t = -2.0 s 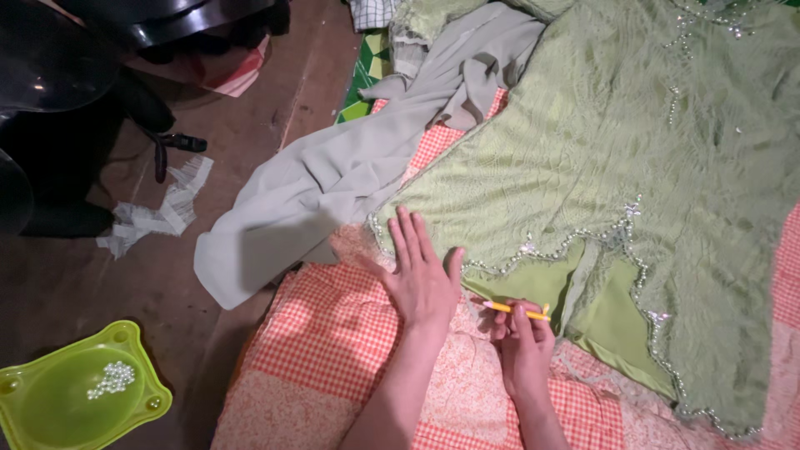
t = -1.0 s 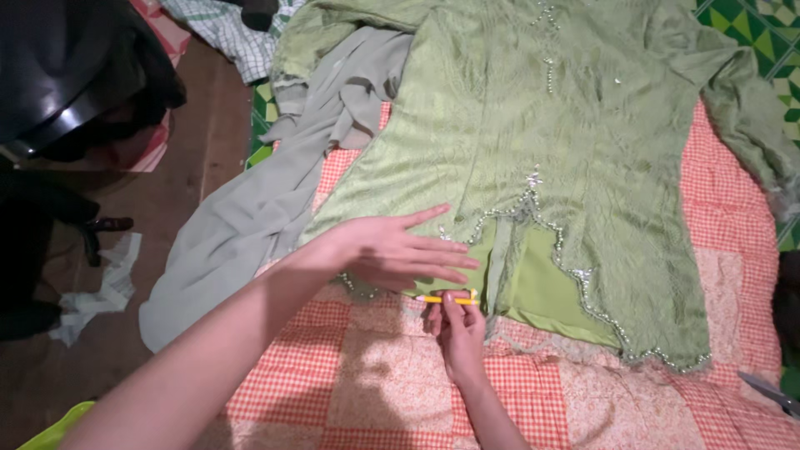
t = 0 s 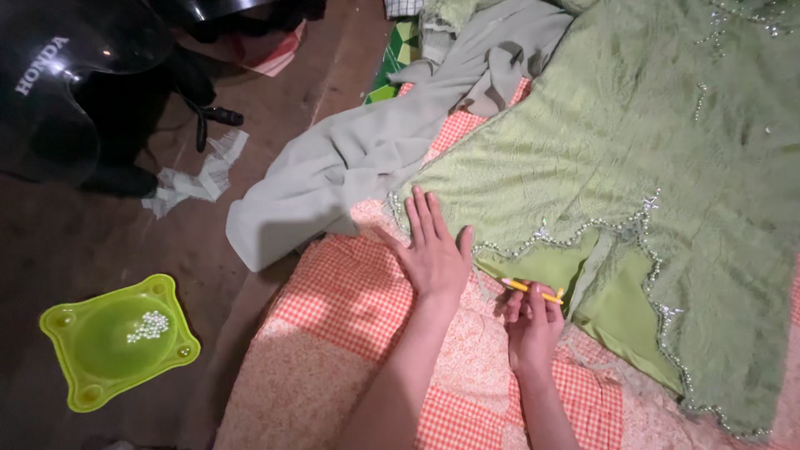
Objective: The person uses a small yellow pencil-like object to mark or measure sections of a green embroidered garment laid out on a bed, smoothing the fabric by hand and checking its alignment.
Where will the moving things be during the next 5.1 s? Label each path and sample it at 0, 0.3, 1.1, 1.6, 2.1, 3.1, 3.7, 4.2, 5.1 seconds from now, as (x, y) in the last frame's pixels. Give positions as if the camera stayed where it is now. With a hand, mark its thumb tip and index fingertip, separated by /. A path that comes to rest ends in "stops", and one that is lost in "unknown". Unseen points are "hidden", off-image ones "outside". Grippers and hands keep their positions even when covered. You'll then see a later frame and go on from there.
small yellow pencil: (532, 291) (531, 290) (535, 289) (539, 290) (534, 295) (541, 298) (509, 212) (498, 209) (475, 210)
left hand: (469, 227)/(427, 195) (468, 227)/(424, 196) (473, 226)/(428, 194) (481, 228)/(437, 195) (492, 230)/(441, 200) (480, 227)/(436, 200) (475, 233)/(429, 198) (476, 227)/(427, 191) (473, 236)/(428, 195)
right hand: (538, 286)/(527, 288) (540, 287)/(526, 286) (541, 286)/(528, 283) (543, 288)/(533, 286) (538, 294)/(532, 291) (546, 295)/(536, 293) (506, 216)/(499, 210) (496, 213)/(493, 204) (473, 217)/(468, 210)

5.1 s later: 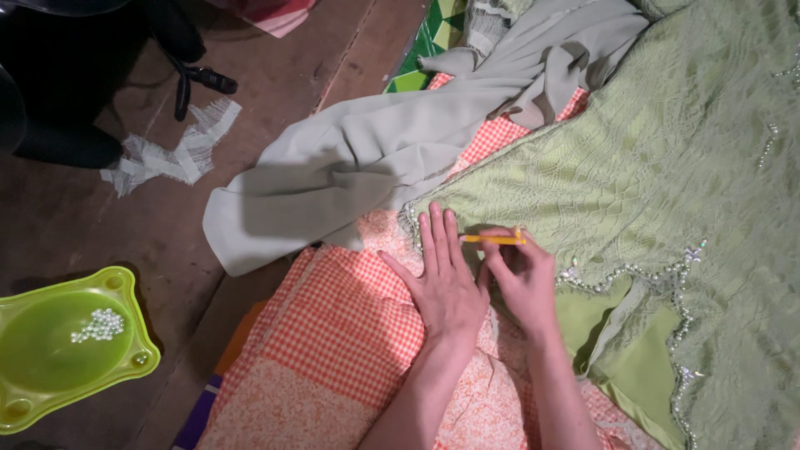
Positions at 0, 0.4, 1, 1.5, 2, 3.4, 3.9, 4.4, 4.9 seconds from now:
small yellow pencil: (491, 239) (489, 239) (477, 240) (476, 241) (474, 243) (557, 205) stops
left hand: (484, 264)/(441, 213) (480, 269)/(441, 214) (461, 267)/(443, 214) (468, 267)/(445, 218) (463, 269)/(443, 216) (524, 263)/(482, 213) (526, 250)/(489, 206) (525, 245)/(483, 202) (520, 240)/(479, 199)
right hand: (488, 247)/(484, 237) (483, 246)/(482, 233) (467, 251)/(474, 237) (463, 245)/(471, 236) (464, 248)/(466, 238) (573, 202)/(551, 199) (581, 205)/(563, 203) stops

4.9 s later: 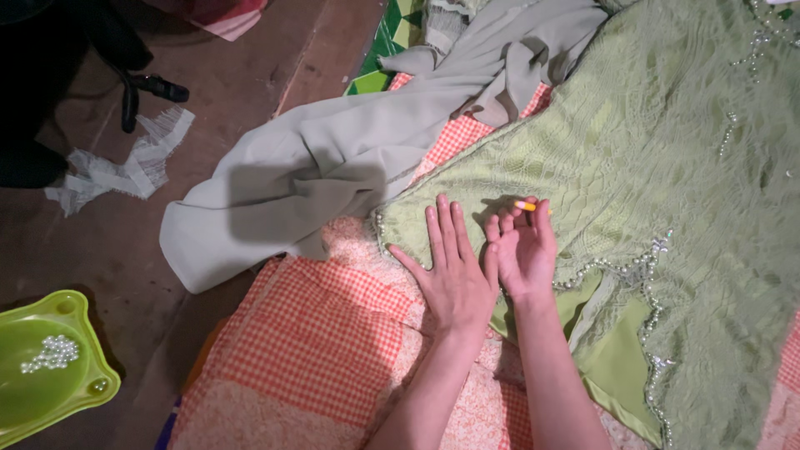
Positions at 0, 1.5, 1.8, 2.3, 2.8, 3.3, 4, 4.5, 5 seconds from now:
small yellow pencil: (526, 206) (494, 200) (490, 203) (473, 201) (475, 200) (472, 200) (607, 264) (590, 264) (585, 266)
left hand: (493, 244)/(449, 205) (484, 251)/(447, 207) (483, 252)/(448, 207) (481, 257)/(449, 210) (467, 263)/(449, 213) (463, 259)/(449, 213) (486, 243)/(449, 205) (487, 242)/(448, 205) (528, 240)/(485, 196)
right hand: (548, 205)/(531, 205) (485, 207)/(481, 197) (480, 210)/(477, 197) (462, 207)/(465, 198) (464, 205)/(467, 198) (457, 204)/(461, 197) (609, 257)/(601, 255) (592, 259)/(582, 257) (589, 260)/(578, 258)

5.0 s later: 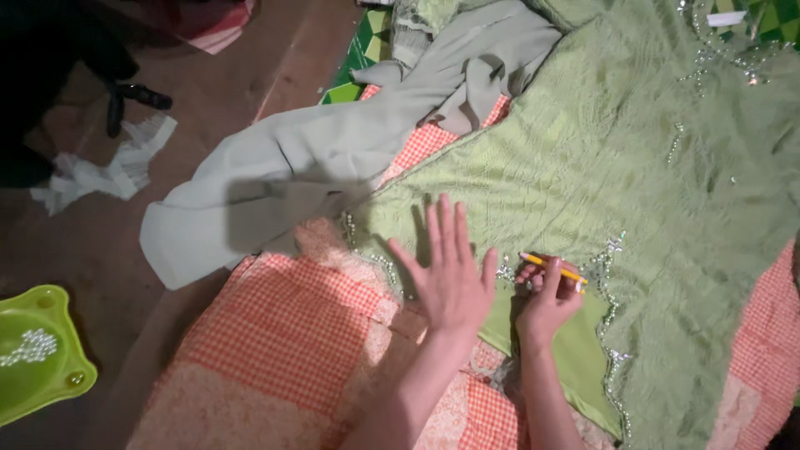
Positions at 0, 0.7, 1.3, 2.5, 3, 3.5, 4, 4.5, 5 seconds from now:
small yellow pencil: (554, 267) (556, 270) (574, 263) (490, 225) (489, 229) (485, 224) (592, 243) (573, 246) (596, 351)
left hand: (495, 242)/(453, 200) (496, 227)/(453, 195) (498, 229)/(453, 197) (474, 244)/(455, 197) (472, 246)/(456, 199) (467, 243)/(455, 198) (504, 230)/(458, 196) (517, 233)/(475, 195) (506, 236)/(460, 200)
right hand: (558, 261)/(548, 260) (561, 262)/(550, 262) (581, 256)/(577, 254) (480, 225)/(482, 218) (475, 227)/(482, 221) (474, 224)/(488, 224) (584, 234)/(581, 230) (571, 235)/(573, 231) (595, 338)/(600, 318)

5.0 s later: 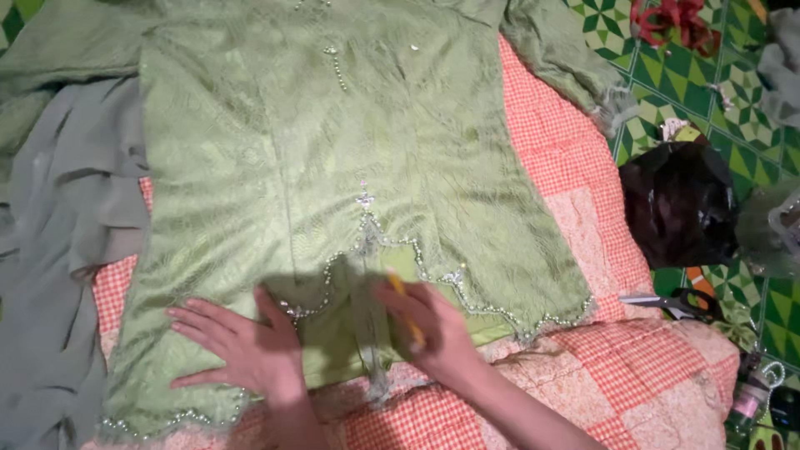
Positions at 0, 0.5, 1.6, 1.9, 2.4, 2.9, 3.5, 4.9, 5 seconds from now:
small yellow pencil: (406, 310) (445, 304) (409, 323) stops
left hand: (260, 289)/(186, 303) (263, 293)/(190, 303) (265, 296)/(192, 309) (265, 298)/(191, 309) (263, 295)/(190, 306) (260, 298)/(188, 309) (261, 298)/(188, 308) (328, 376)/(334, 321) (309, 357)/(310, 303)
right hand: (391, 308)/(378, 292) (445, 312)/(438, 293) (437, 327)/(430, 284) (453, 292)/(455, 231) (452, 298)/(459, 228) (460, 269)/(456, 222) (458, 268)/(454, 226) (448, 268)/(439, 233) (449, 270)/(439, 234)

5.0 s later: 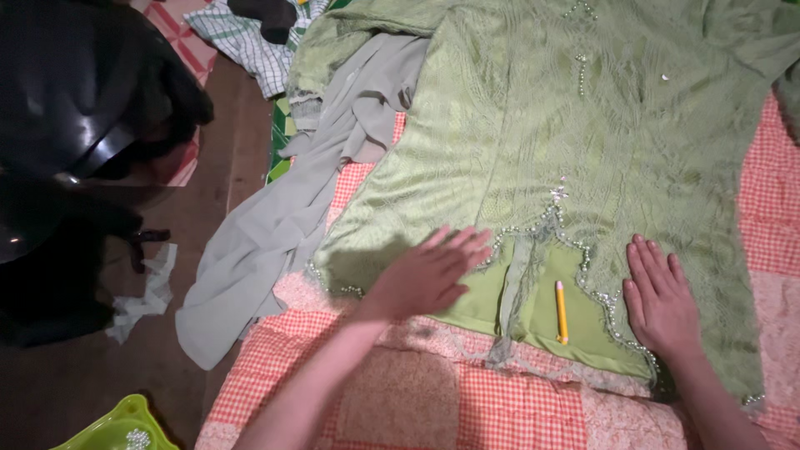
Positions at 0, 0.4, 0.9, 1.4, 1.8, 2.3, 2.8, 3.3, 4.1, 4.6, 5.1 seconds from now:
left hand: (472, 285)/(491, 245) (477, 282)/(493, 248) (467, 243)/(485, 204) (455, 231)/(472, 202) (449, 237)/(465, 202) (443, 233)/(463, 196) (484, 267)/(520, 244) (459, 233)/(483, 196) (455, 228)/(475, 194) (368, 162)/(368, 154) (371, 165)/(366, 162)
right hand: (628, 282)/(634, 244) (629, 283)/(635, 245) (628, 281)/(633, 244) (626, 279)/(632, 242) (626, 283)/(636, 244) (623, 279)/(634, 239) (618, 275)/(627, 236) (621, 278)/(628, 240) (620, 275)/(626, 237) (628, 277)/(638, 236) (761, 291)/(765, 289)

